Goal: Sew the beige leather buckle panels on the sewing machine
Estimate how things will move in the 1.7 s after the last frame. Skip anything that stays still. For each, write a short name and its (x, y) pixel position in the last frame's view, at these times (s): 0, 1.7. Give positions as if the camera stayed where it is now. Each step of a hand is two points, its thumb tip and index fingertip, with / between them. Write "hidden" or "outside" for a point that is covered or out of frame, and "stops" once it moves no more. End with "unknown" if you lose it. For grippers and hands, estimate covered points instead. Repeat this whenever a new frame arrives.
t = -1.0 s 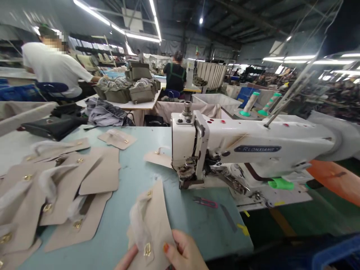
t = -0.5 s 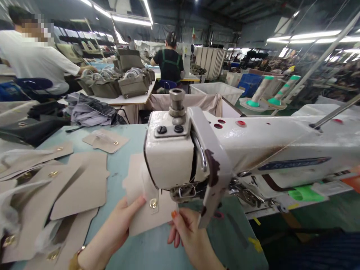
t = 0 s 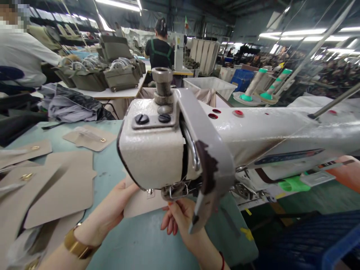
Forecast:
beige leather panel with wrapped handle and gold buckles: (143, 198) (139, 182)
right hand: (172, 198)/(163, 212) (162, 191)/(153, 209)

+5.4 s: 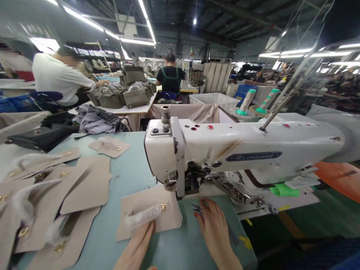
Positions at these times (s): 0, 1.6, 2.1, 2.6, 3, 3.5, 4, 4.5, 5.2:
beige leather panel with wrapped handle and gold buckles: (149, 212) (126, 214) (123, 211) (127, 212) (129, 209) (135, 207) (132, 207) (132, 207) (128, 210)
pink thread snips: (199, 209) (204, 201) stops
left hand: (151, 253)/(156, 224) (164, 205)/(172, 195) unknown
right hand: (200, 212)/(198, 203) (168, 205)/(161, 210) (168, 201)/(160, 199) (170, 210)/(162, 206) (172, 212)/(164, 207) (173, 214)/(163, 215) (177, 207)/(166, 217) (172, 209)/(166, 218) (173, 209)/(167, 223)

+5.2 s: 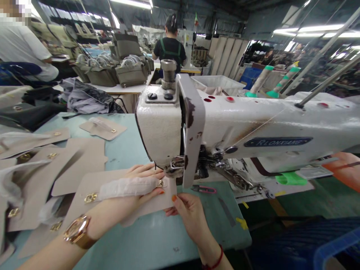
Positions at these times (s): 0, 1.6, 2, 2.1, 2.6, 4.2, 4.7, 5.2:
beige leather panel with wrapped handle and gold buckles: (125, 195) (141, 182) (137, 182) (137, 182) (135, 183) (134, 198) (133, 214) (164, 225)
left hand: (162, 188)/(166, 175) (161, 207)/(167, 201) (167, 183)/(168, 190) unknown
right hand: (173, 195)/(167, 207) (171, 176)/(168, 191) (173, 179)/(173, 194) (174, 180)/(171, 193) (173, 188)/(167, 201) (163, 180)/(155, 184) (164, 182)/(165, 199) (172, 182)/(179, 198)

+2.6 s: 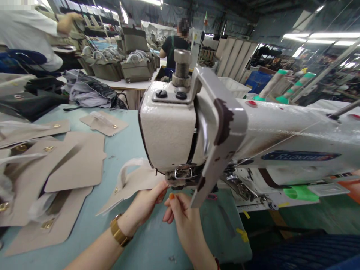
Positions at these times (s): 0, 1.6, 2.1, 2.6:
beige leather panel with wrapped handle and gold buckles: (132, 185) (130, 202) (128, 220) (161, 237)
right hand: (173, 194)/(166, 208) (162, 183)/(153, 187) (164, 187)/(163, 205) (172, 188)/(179, 205)

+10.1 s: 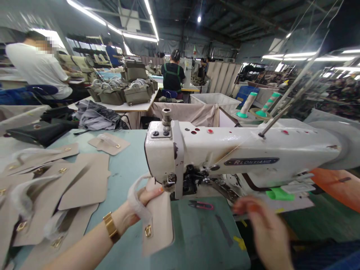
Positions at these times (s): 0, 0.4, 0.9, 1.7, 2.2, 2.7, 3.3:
beige leather panel with wrapped handle and gold buckles: (156, 218) (156, 216) (157, 213) (156, 210) (158, 208) (164, 207) (164, 207)
left hand: (163, 189)/(169, 186) (163, 191)/(168, 189) (163, 189)/(168, 184) (163, 187)/(168, 180) (163, 186)/(168, 180) (167, 195)/(161, 190) (169, 194)/(162, 187)

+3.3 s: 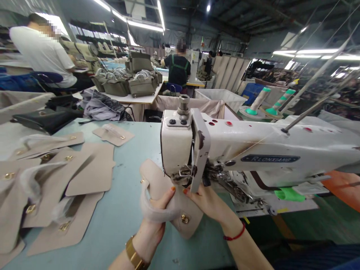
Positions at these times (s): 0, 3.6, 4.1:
beige leather panel with wrapped handle and gold buckles: (170, 200) (153, 180) (147, 191)
left hand: (174, 187)/(167, 180) (171, 180)/(165, 187) (173, 191)/(174, 189)
right hand: (185, 190)/(186, 199) (168, 231)/(163, 244) (168, 230)/(166, 242)

